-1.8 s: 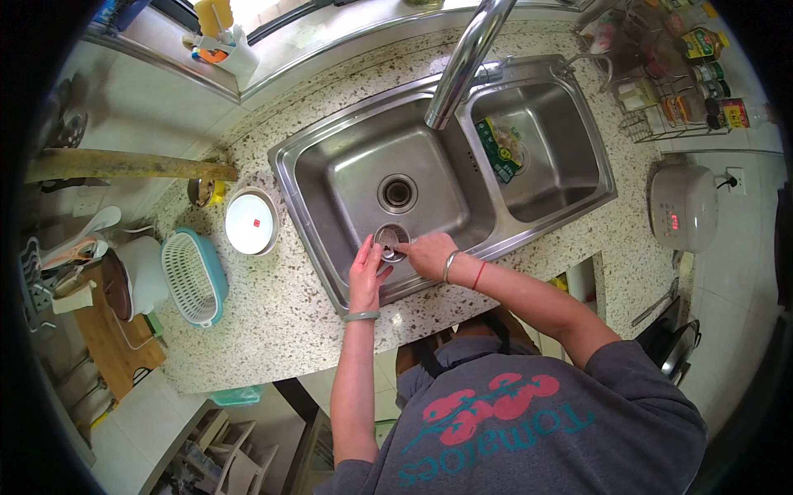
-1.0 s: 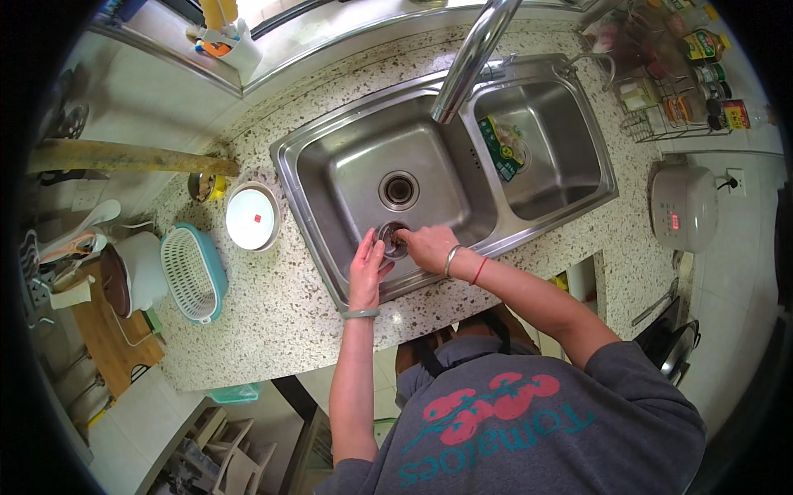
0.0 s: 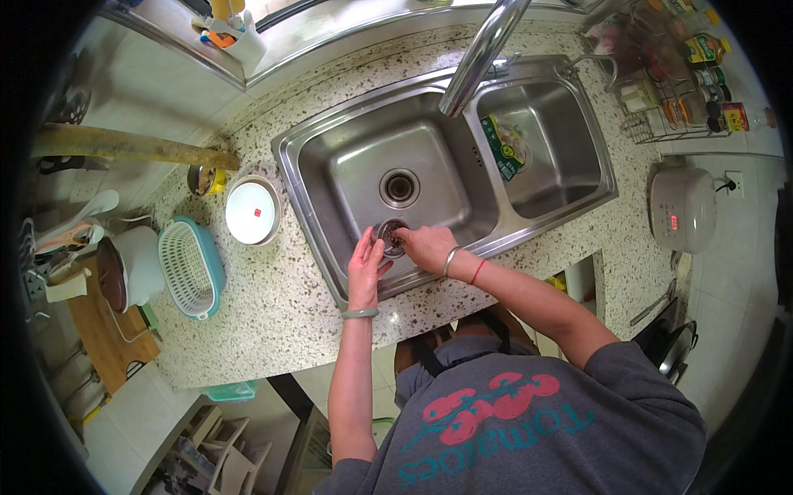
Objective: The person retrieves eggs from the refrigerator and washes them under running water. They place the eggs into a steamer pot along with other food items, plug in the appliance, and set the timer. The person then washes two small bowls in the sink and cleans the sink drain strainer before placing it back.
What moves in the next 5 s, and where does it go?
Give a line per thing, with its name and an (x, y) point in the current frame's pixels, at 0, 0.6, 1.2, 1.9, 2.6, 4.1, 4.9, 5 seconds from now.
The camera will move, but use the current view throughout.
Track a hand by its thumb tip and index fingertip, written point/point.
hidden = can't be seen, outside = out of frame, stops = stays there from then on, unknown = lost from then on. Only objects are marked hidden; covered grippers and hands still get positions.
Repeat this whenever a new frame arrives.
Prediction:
round metal sink strainer: (392, 238) (394, 233) (390, 234) (383, 234) (371, 237) (346, 263) (248, 405) (244, 410)
left hand: (381, 242)/(373, 229) (384, 240)/(375, 225) (383, 241)/(372, 227) (378, 243)/(367, 226) (361, 242)/(357, 227) (327, 282)/(323, 259) (251, 418)/(246, 399) (248, 423)/(240, 406)
right hand: (407, 243)/(403, 239) (394, 243)/(404, 240) (389, 243)/(395, 243) (382, 243)/(391, 241) (380, 239)/(377, 237) (370, 281)/(355, 263) (263, 414)/(260, 408) (258, 418)/(253, 414)

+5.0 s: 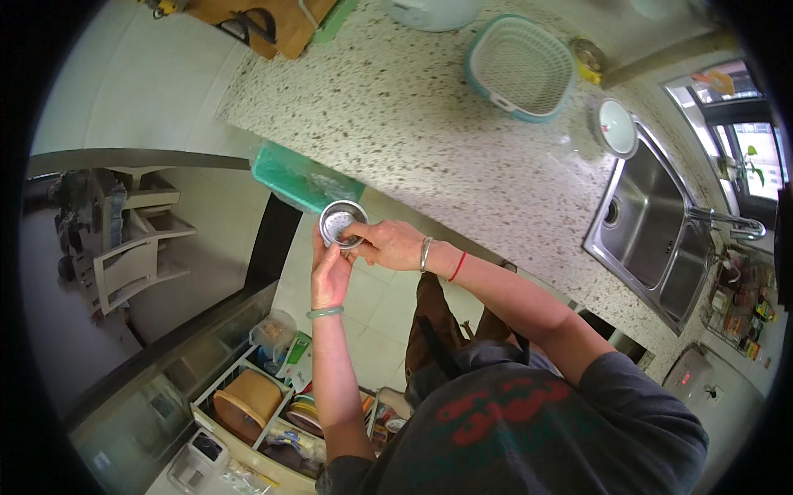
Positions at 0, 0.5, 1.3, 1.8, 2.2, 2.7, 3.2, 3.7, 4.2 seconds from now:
round metal sink strainer: (343, 224) (285, 209) (285, 196) (286, 197) (284, 194) (320, 182) (601, 205) (639, 231) (604, 209)
left hand: (334, 244)/(331, 214) (305, 237)/(279, 200) (302, 218)/(279, 190) (303, 216)/(281, 190) (296, 213)/(278, 192) (321, 215)/(313, 173) (564, 215)/(555, 175) (611, 215)/(608, 213) (587, 198)/(584, 194)
right hand: (358, 250)/(350, 239) (315, 244)/(299, 228) (318, 227)/(303, 201) (324, 226)/(305, 198) (320, 226)/(313, 195) (347, 190)/(356, 197) (579, 211)/(577, 223) (627, 243)/(623, 246) (620, 238)/(615, 232)

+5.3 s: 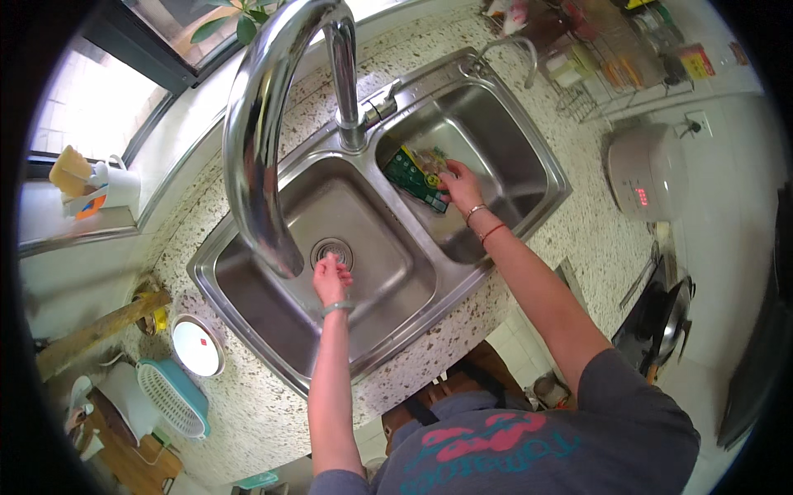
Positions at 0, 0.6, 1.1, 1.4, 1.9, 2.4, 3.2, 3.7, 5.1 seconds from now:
plastic bag of meat pieces: (420, 177) (416, 181) (414, 184) (429, 177) (394, 246) (371, 269) (349, 311) stops
left hand: (328, 253)/(336, 259) (379, 255)/(387, 256) (436, 225)/(436, 218) (429, 211)/(430, 210) (386, 267)/(393, 246) (389, 309)/(373, 276) (379, 355)/(358, 317) (372, 368)/(359, 329) (354, 344)/(338, 317)
right hand: (439, 173)/(442, 162) (423, 170)/(444, 154) (430, 171)/(435, 160) (451, 192)/(448, 174) (433, 285)/(422, 271) (441, 280)/(434, 280) (408, 298)/(403, 287) (386, 280)/(373, 265) (381, 287)/(369, 281)

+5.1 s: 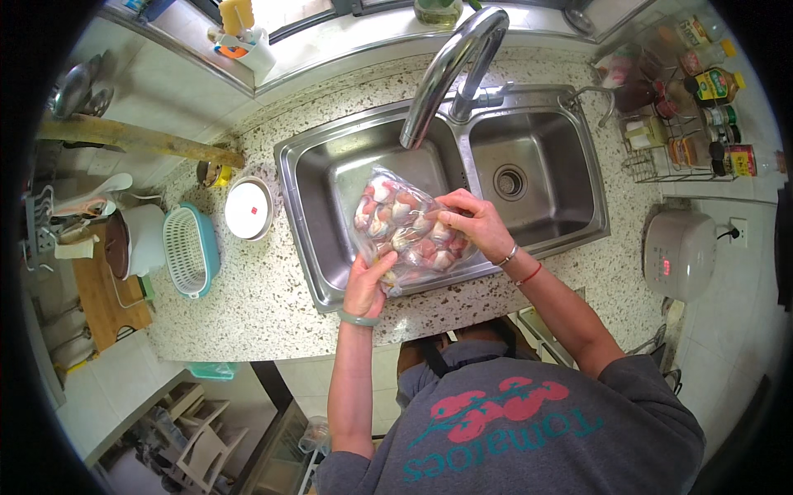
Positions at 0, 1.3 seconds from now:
left hand: (395, 255)/(391, 231) (384, 241)/(392, 227)
right hand: (442, 216)/(434, 210) (407, 259)/(402, 240)

